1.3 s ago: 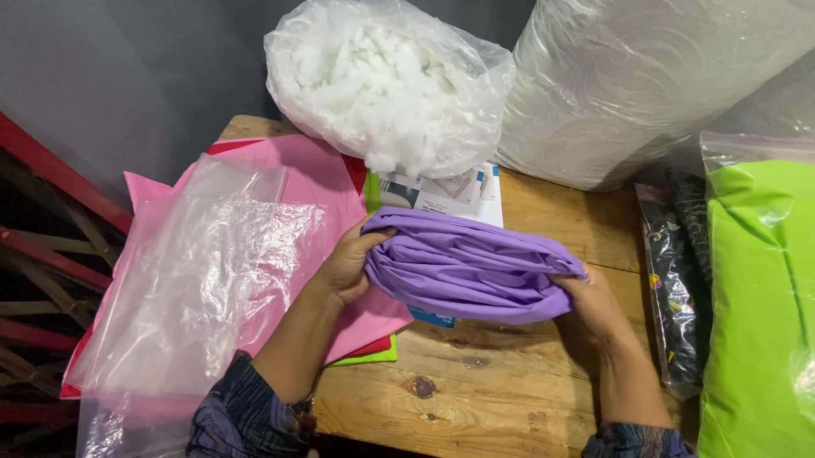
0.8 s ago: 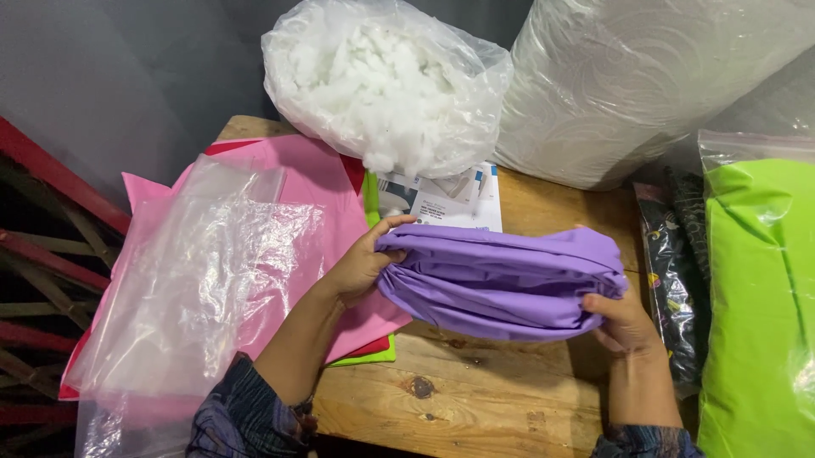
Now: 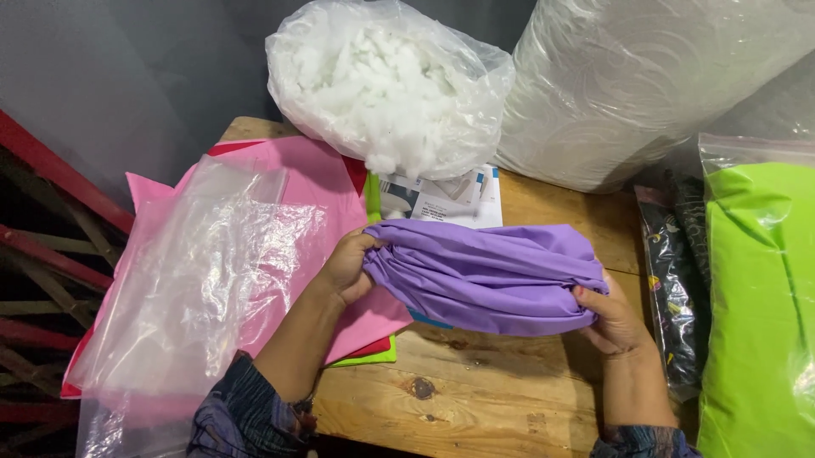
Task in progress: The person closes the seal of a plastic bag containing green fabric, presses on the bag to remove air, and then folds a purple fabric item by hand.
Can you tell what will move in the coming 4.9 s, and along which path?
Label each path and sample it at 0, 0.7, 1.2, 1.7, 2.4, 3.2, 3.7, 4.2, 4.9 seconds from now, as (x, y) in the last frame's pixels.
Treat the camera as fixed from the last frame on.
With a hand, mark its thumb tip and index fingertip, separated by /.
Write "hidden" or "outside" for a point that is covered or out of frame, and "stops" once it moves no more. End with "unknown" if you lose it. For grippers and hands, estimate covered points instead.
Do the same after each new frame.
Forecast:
purple fabric item: (486, 276) (482, 279) (487, 295) (481, 297) (486, 295) (483, 310) (484, 308) (500, 293) (490, 286)
left hand: (388, 243)/(395, 226) (418, 264)/(415, 220) (415, 276)/(405, 273) (431, 287)/(421, 282) (406, 291)/(414, 275) (401, 307)/(405, 299) (424, 302)/(424, 295) (420, 278)/(422, 267) (396, 273)/(388, 279)
right hand: (572, 285)/(573, 237) (559, 272)/(560, 250) (531, 296)/(535, 283) (526, 300)/(530, 281) (520, 342)/(526, 302) (518, 344)/(518, 305) (535, 315)/(557, 251) (559, 284)/(557, 243) (575, 292)/(549, 292)

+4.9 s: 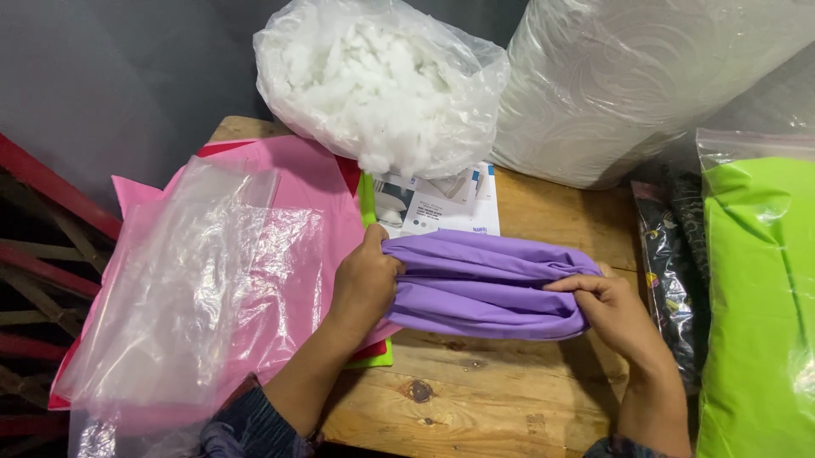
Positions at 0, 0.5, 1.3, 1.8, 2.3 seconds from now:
purple fabric item: (489, 285) (483, 317) (486, 311) (489, 310) (487, 303)
left hand: (394, 273)/(386, 279) (401, 324)/(393, 313) (424, 300)/(402, 302) (452, 305)/(441, 299) (455, 318)/(450, 282)
right hand: (574, 291)/(549, 291) (545, 344)/(547, 283) (524, 339)/(528, 290) (515, 308)/(511, 295) (510, 291)/(502, 268)

